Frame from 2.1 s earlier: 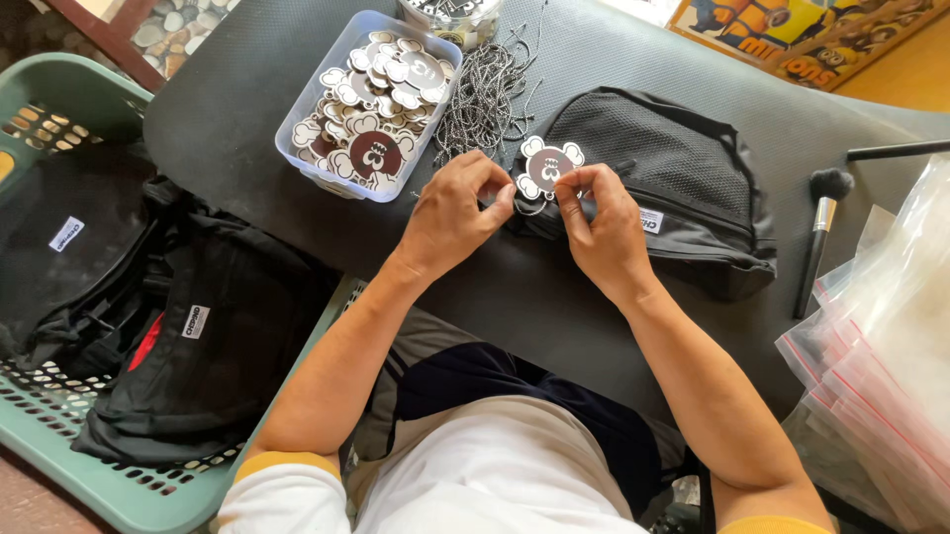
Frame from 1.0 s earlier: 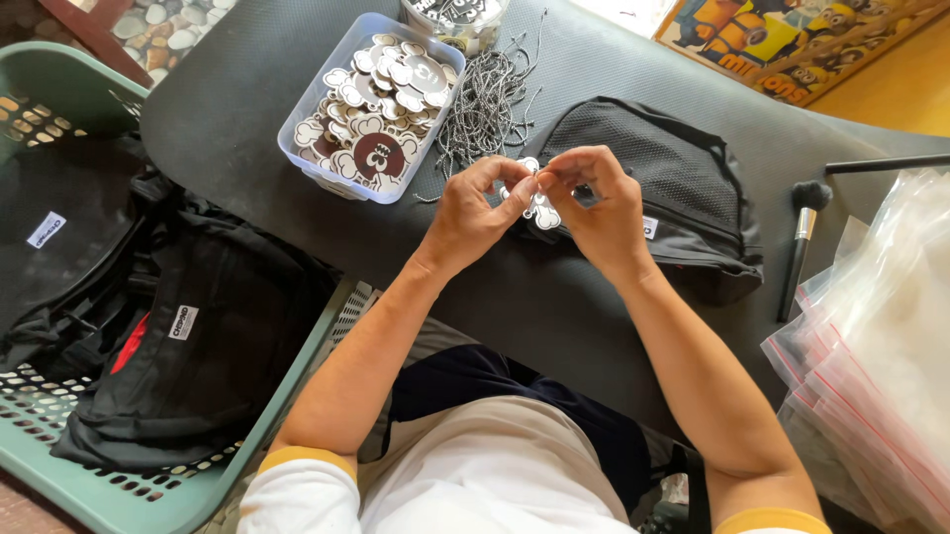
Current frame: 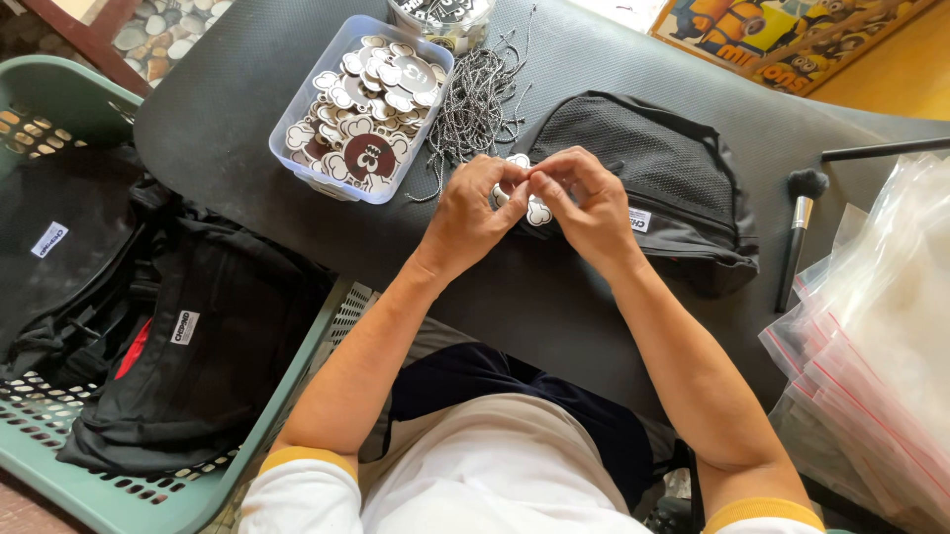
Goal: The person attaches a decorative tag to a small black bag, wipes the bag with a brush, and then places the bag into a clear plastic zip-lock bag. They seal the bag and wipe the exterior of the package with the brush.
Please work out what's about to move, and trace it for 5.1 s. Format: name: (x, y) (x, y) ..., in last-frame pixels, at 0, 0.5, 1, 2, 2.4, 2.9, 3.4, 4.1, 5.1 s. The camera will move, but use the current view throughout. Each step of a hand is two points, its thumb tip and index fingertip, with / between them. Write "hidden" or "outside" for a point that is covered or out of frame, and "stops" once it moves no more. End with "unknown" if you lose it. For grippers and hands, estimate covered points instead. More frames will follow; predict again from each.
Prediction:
skull-and-crossbones tag: (530, 190) (532, 190) (524, 191) (525, 188) (520, 187) (513, 186) (512, 185) (511, 188) (520, 184)
left hand: (532, 184)/(530, 183) (534, 186)/(534, 182) (526, 183)/(526, 179) (523, 184)/(526, 175) (520, 186)/(516, 177) (512, 190)/(519, 183) (516, 187)/(527, 170) (514, 186)/(518, 155) (520, 187)/(519, 181)
right hand: (536, 172)/(534, 167) (538, 172)/(536, 165) (526, 179)/(527, 167) (526, 180)/(528, 150) (515, 199)/(516, 162) (525, 196)/(523, 151) (523, 193)/(517, 158) (525, 191)/(514, 168) (535, 183)/(527, 175)

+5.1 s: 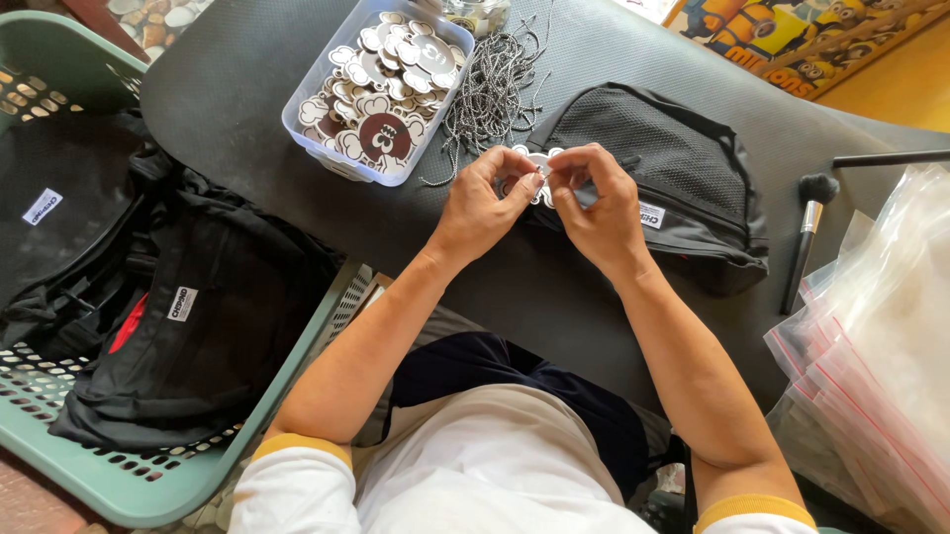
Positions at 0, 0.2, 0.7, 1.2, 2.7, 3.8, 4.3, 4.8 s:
right hand: (555, 174)/(549, 164) (555, 172)/(554, 159) (553, 172)/(555, 157) (540, 181)/(540, 166) (547, 173)/(542, 170) (550, 172)/(547, 153) (538, 183)/(542, 159) (539, 177)/(547, 160)

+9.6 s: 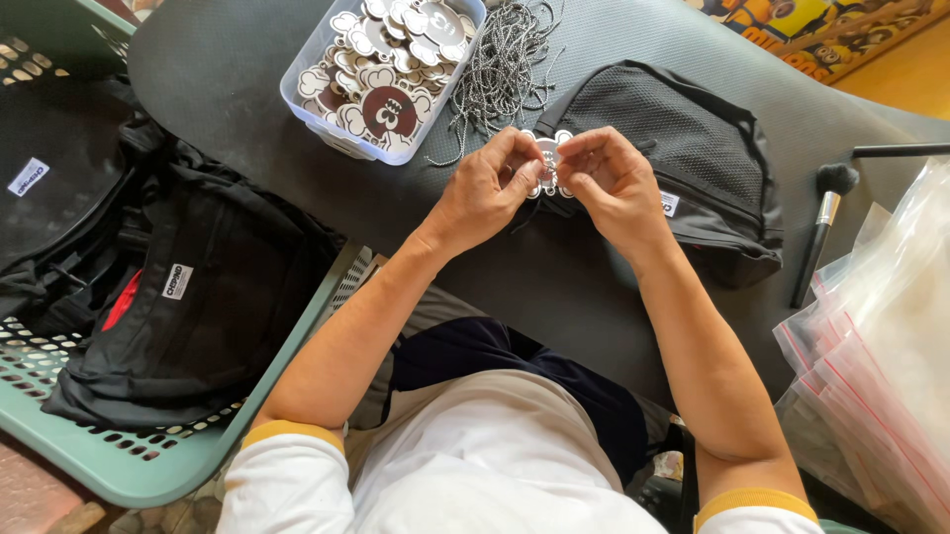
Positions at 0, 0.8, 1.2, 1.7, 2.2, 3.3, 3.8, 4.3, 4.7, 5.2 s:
skull-and-crossbones tag: (548, 160) (547, 161) (553, 157) (573, 141) (564, 151) stops
small black bag with mesh pocket: (668, 171) (668, 171) (668, 171) (668, 171) (668, 171) (651, 177) (645, 175) (640, 182) (643, 183) (648, 185)
black makeup brush: (822, 227) (822, 227) (822, 227) (822, 227) (822, 227) (851, 157) (830, 104) (849, 85) (829, 86) (821, 138)
left hand: (542, 163)/(546, 162) (527, 172)/(531, 171) (532, 175)/(535, 171) (537, 158)/(542, 150) (554, 146)/(547, 142) (619, 81)/(615, 66) (632, 76)/(630, 59) (671, 70)/(652, 74) (679, 63)/(666, 62) (674, 65)/(675, 61)
right hand: (558, 172)/(560, 152) (567, 165)/(566, 144) (567, 157)/(580, 132) (597, 147)/(600, 124) (614, 136)/(618, 127) (838, 176)/(851, 162) (803, 131)/(832, 89) (814, 138)/(846, 93) (824, 122)/(841, 112) (841, 128)/(826, 140)

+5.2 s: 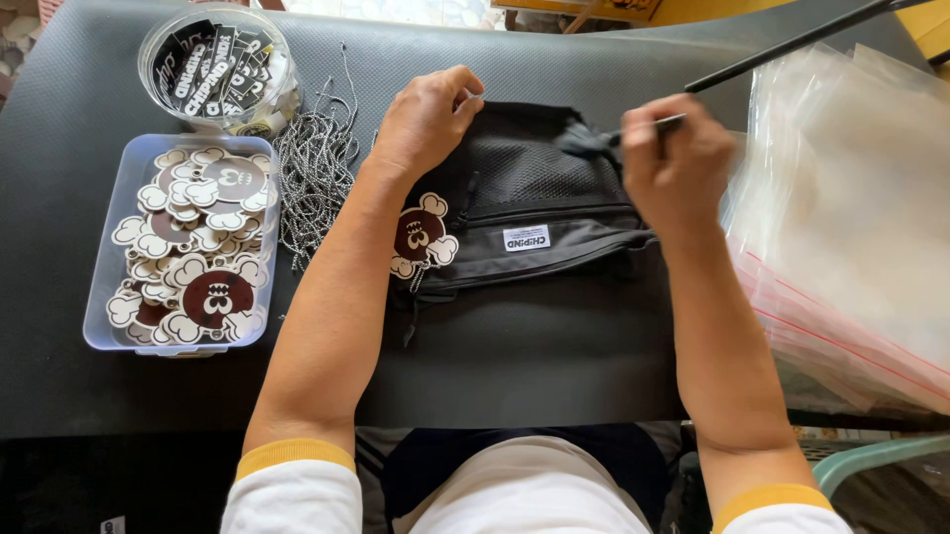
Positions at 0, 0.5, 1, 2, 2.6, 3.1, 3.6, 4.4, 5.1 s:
black makeup brush: (626, 135) (647, 130) (560, 143) (658, 150) (590, 125) (627, 199) (605, 201) (694, 177) (786, 286)
left hand: (479, 103)/(478, 96) (466, 103)/(478, 86) (463, 99)/(471, 84) (460, 108)/(447, 118) (461, 104)/(448, 117) (462, 106)/(451, 115) (450, 112)/(443, 113) (478, 303)/(452, 236) (473, 290)/(457, 242)
right hand: (643, 111)/(639, 124) (694, 107)/(679, 115) (597, 139)/(581, 137) (670, 120)/(670, 140) (615, 117)/(611, 120) (650, 184)/(638, 186) (605, 172)/(612, 219) (681, 152)/(685, 165) (671, 287)/(648, 220)

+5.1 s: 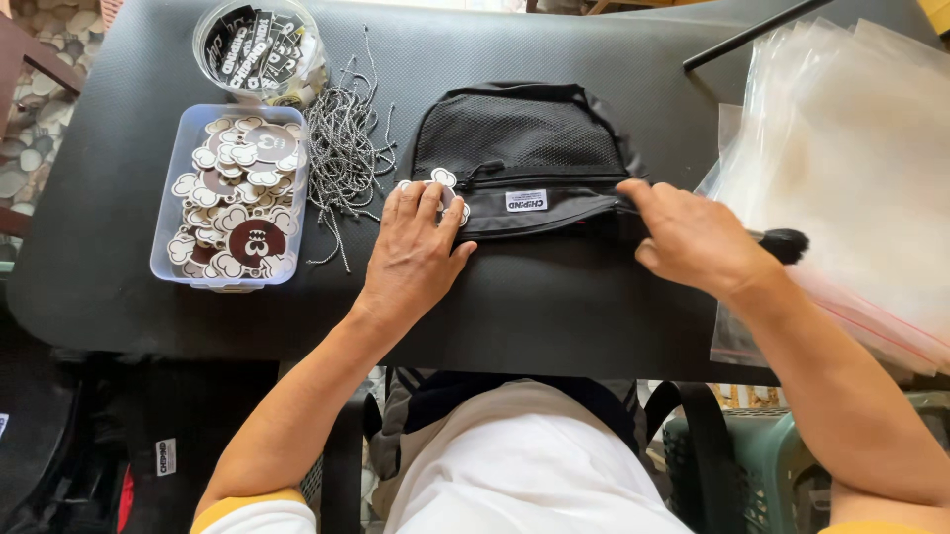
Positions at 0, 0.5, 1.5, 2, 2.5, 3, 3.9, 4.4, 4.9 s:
small black bag with mesh pocket: (520, 163) (536, 164) (618, 105) (545, 117) (516, 181) stops
black makeup brush: (750, 237) (752, 197) (687, 105) (649, 51) (585, 107) (533, 85) (549, 228) (585, 79) (575, 79)
left hand: (472, 245)/(458, 201) (486, 251)/(458, 193) (529, 231)/(516, 176) (478, 177)/(469, 184) (451, 210)/(418, 227) (445, 219)/(428, 192) (444, 215)/(438, 190) (448, 220)/(429, 187) (448, 225)/(432, 190)
right hand: (652, 244)/(633, 183) (650, 206)/(655, 179) unknown

